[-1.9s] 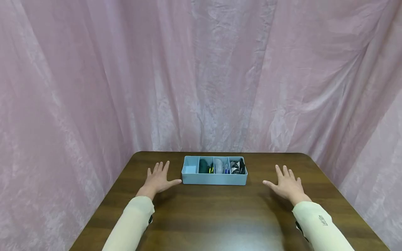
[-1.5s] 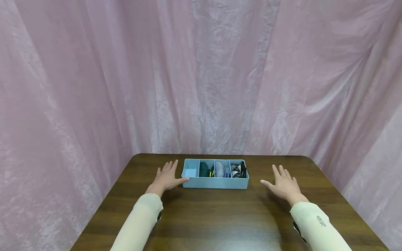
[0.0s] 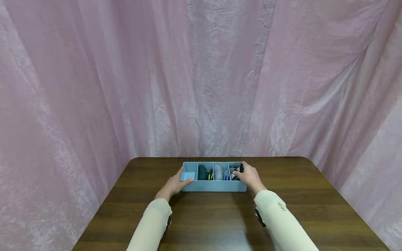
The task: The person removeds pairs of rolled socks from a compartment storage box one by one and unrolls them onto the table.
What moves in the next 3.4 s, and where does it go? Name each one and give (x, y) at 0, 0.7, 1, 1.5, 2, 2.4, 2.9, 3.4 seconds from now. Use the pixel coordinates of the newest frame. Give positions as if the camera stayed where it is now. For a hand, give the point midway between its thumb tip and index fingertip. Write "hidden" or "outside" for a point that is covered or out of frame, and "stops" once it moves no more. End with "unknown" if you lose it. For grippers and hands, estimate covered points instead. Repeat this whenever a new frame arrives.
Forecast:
left hand: (186, 172) (186, 172) (186, 172) (186, 172) (186, 172) (186, 172) (191, 169) (214, 166)
right hand: (237, 166) (234, 168) (233, 170) (233, 175) (234, 175) (234, 168) (237, 165) (233, 164)

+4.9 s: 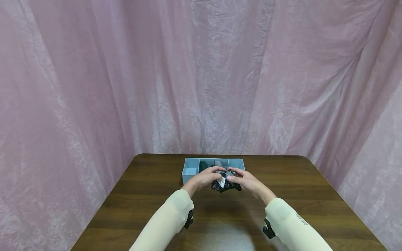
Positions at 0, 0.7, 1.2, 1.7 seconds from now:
black argyle sock: (225, 182) (236, 188) (240, 192) (250, 199)
left hand: (222, 174) (229, 177) (234, 182) (242, 188)
right hand: (227, 171) (235, 178) (239, 184) (249, 191)

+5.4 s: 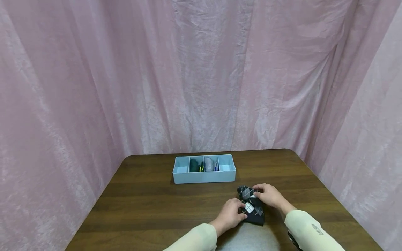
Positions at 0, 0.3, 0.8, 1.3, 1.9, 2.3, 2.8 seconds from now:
right hand: (251, 190) (250, 190) (248, 188) (249, 179) (248, 177) (249, 173) (247, 176)

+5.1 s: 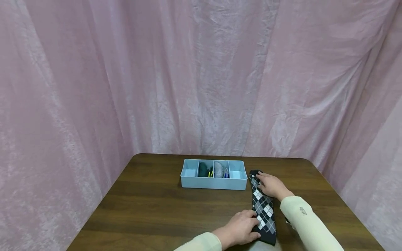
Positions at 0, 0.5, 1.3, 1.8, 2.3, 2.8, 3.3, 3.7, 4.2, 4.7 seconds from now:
black argyle sock: (263, 207) (266, 208) (273, 214) (272, 216) (273, 215) (275, 215) (277, 217) (277, 218) (276, 217) (279, 218)
left hand: (258, 230) (263, 235) (249, 227) (241, 216) (248, 212) (246, 211) (245, 206) (245, 204) (255, 212) (261, 209)
right hand: (255, 181) (264, 187) (288, 203) (297, 216) (291, 211) (292, 216) (296, 223) (297, 226) (288, 225) (292, 234)

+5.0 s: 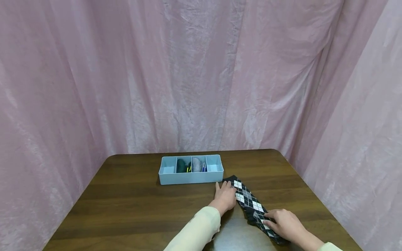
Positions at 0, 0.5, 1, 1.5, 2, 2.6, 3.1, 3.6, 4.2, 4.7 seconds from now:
black argyle sock: (254, 208) (252, 206) (241, 199) (241, 202) (240, 203) (240, 202) (241, 203) (244, 202) (250, 202) (255, 204)
left hand: (235, 194) (245, 207) (228, 194) (223, 194) (224, 201) (227, 204) (226, 206) (226, 206) (230, 208) (235, 209)
right hand: (260, 218) (252, 214) (239, 206) (245, 192) (245, 195) (243, 197) (245, 197) (249, 195) (254, 196) (259, 197)

